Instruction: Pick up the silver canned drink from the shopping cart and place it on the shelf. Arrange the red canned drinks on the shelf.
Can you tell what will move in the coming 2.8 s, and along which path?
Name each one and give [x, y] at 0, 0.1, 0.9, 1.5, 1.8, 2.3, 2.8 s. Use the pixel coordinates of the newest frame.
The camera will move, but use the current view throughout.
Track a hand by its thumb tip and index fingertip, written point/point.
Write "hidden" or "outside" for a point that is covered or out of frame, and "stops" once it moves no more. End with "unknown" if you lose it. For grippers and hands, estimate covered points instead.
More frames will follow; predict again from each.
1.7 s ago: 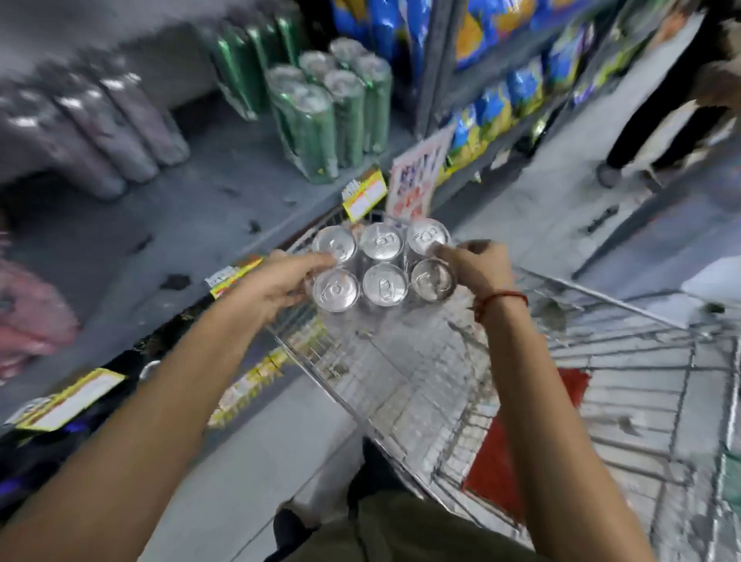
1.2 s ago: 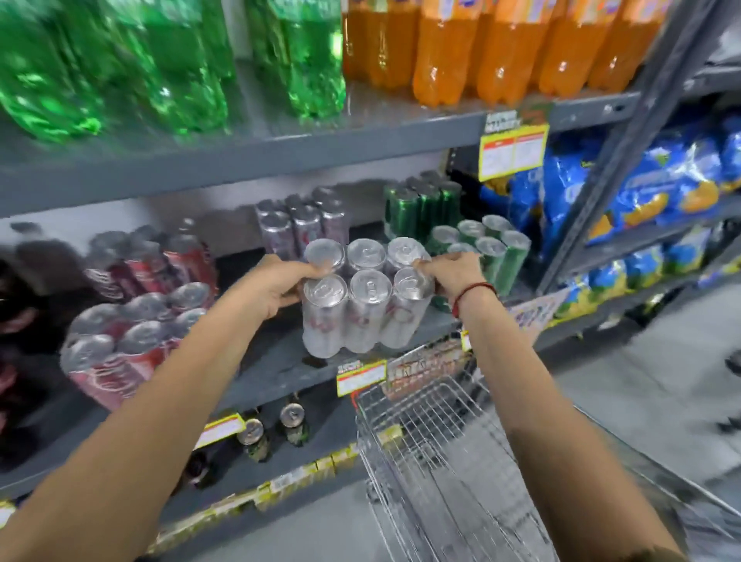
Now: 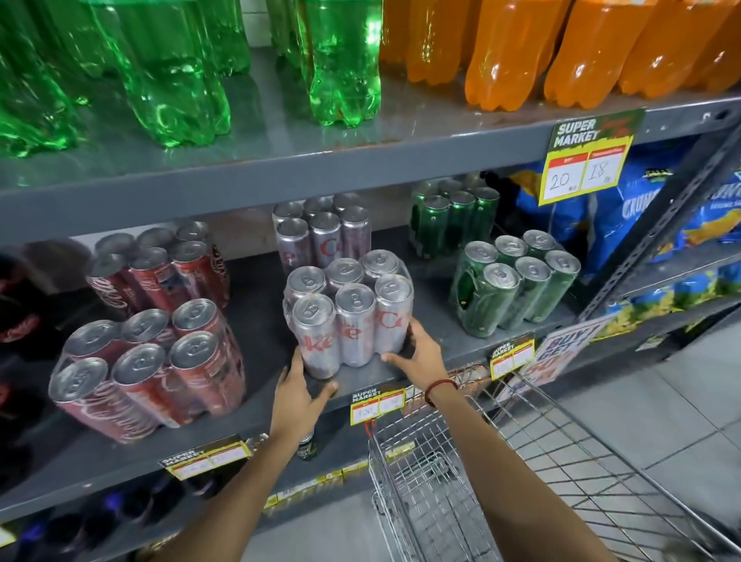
red Coca-Cola can six-pack: [150, 371] [150, 371] [150, 371] [150, 371] [155, 373] [149, 385] [147, 387]
silver Diet Coke can six-pack: [348, 312] [353, 315] [363, 324] stops
left hand: [339, 381]/[302, 340] [337, 385]/[304, 343] [342, 389]/[315, 349] [149, 429]/[100, 429] [146, 440]/[111, 410] [131, 455]/[95, 418] [128, 461]/[95, 425]
right hand: [379, 359]/[396, 320] [384, 363]/[399, 327] [394, 375]/[409, 330] [223, 426]/[255, 378] [207, 427]/[232, 375] stops

